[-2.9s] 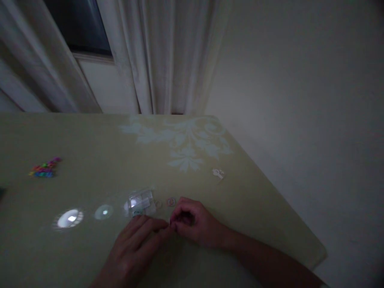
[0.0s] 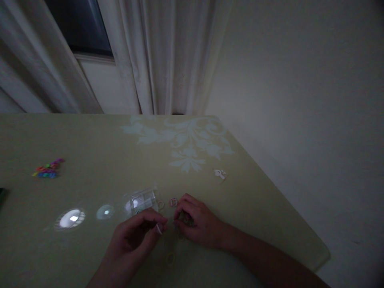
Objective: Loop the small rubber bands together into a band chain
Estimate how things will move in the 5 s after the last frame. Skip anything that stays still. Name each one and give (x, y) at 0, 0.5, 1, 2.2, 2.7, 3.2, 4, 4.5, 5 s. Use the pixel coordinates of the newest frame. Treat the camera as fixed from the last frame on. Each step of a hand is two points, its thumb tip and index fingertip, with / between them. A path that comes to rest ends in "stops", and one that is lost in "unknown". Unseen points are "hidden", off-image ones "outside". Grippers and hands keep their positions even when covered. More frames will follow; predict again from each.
bunch of pale pink rubber bands: (159, 230) (155, 245) (160, 232) (167, 226) (170, 229) (155, 216) (164, 222) (165, 223) (169, 228)
left hand: (164, 225)/(164, 227) (163, 238)/(167, 228) (166, 233)/(163, 218) (168, 227)/(171, 225) (169, 230)/(174, 228) (153, 219)/(156, 215) (159, 222)/(162, 221) (160, 222)/(163, 222) (162, 226)/(169, 226)
right hand: (176, 226)/(176, 222) (175, 226)/(175, 222) (176, 226)/(176, 222) (178, 223)/(178, 220) (175, 233)/(176, 229) (166, 224)/(161, 206) (170, 220)/(170, 218) (171, 220)/(170, 219) (174, 221)/(175, 224)

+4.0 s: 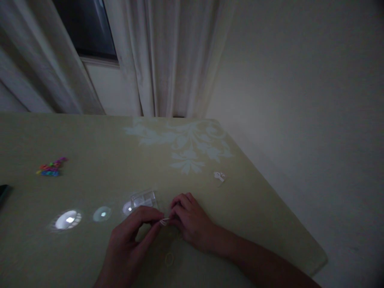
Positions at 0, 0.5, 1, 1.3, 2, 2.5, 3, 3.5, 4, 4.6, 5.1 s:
bunch of pale pink rubber bands: (164, 222) (165, 223) (168, 228) (170, 236) (169, 233) (169, 230) (171, 230) (168, 230) (163, 228) (167, 228) (167, 230)
left hand: (159, 222)/(162, 221) (160, 222)/(163, 222) (161, 226)/(169, 226) (165, 233)/(172, 230) (164, 234)/(170, 230) (163, 231)/(170, 226) (163, 232)/(171, 225) (164, 232)/(171, 226) (161, 231)/(167, 222) (160, 231)/(168, 224) (161, 229)/(168, 225)
right hand: (169, 221)/(169, 219) (170, 221)/(170, 220) (173, 222)/(174, 224) (176, 232)/(178, 237) (178, 220)/(177, 221) (177, 210)/(176, 205) (174, 239)/(176, 232) (181, 222)/(182, 216) (186, 213)/(185, 214) (190, 216)/(185, 214) (191, 216)/(188, 216)

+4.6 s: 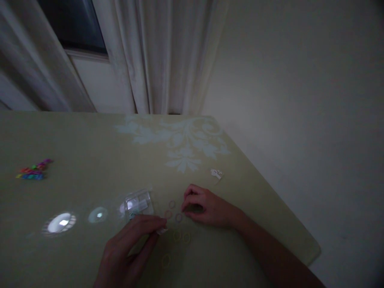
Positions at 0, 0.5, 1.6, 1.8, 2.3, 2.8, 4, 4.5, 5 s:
bunch of pale pink rubber bands: (161, 230) (162, 232) (171, 240) (168, 239) hidden hidden (147, 212) stops
bunch of purple rubber bands: hidden hidden hidden hidden (163, 245) hidden (173, 235) (155, 217) (151, 221)
left hand: (155, 233)/(163, 225) (156, 231)/(163, 227) (164, 239)/(172, 235) (163, 238)/(171, 237) (118, 211)/(134, 202) (130, 228)/(150, 211) (155, 250)/(172, 236) (150, 221)/(152, 217) (147, 222)/(143, 227)
right hand: (186, 215)/(181, 213) (187, 215)/(184, 215) (175, 238)/(179, 234) (173, 245)/(175, 240) (176, 216)/(176, 214) (177, 209)/(178, 208) (169, 232)/(170, 230) (164, 251)/(165, 238) (166, 241)/(166, 233)

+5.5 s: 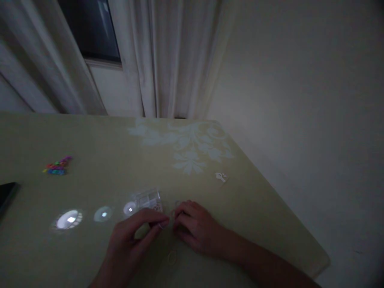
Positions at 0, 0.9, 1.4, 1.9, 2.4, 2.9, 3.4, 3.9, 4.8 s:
bunch of purple rubber bands: (163, 225) (167, 226) (171, 231) (153, 211) (163, 224) (168, 229) (169, 227) (168, 231) (170, 232)
left hand: (161, 221)/(166, 221) (163, 223)/(170, 222) (168, 227)/(170, 229) (149, 213)/(155, 209) (157, 223)/(167, 219) (163, 225)/(167, 229) (165, 224)/(173, 225) (163, 227)/(171, 227) (166, 228)/(171, 228)
right hand: (173, 236)/(173, 230) (179, 208)/(177, 206) (179, 221)/(178, 223) (183, 209)/(183, 208) (176, 221)/(177, 219) (174, 226)/(176, 220) (180, 220)/(181, 224) (187, 203)/(191, 203) (189, 207)/(191, 209)

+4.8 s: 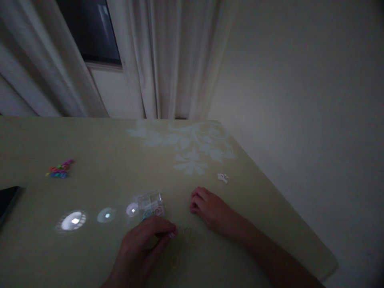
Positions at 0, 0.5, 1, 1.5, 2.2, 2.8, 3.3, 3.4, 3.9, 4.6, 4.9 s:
bunch of purple rubber bands: (172, 235) (175, 239) (172, 233) (160, 218) (146, 201) stops
left hand: (168, 231)/(173, 231) (172, 233)/(178, 234) (166, 230)/(175, 232) (137, 206)/(143, 202) (165, 243)/(173, 239) (171, 248)/(171, 253) (170, 241)/(173, 245) (170, 238)/(173, 243) (178, 222)/(174, 219) (178, 222)/(174, 216) (179, 225)/(174, 221)
right hand: (191, 209)/(193, 211) (179, 232)/(182, 236) (178, 237)/(183, 236) (178, 237)/(182, 233) (185, 229)/(185, 223) (184, 230)/(186, 227) (182, 223)/(183, 220) (181, 219)/(181, 216) (174, 205)/(174, 203) (178, 202)/(178, 199) (177, 202)/(177, 199)

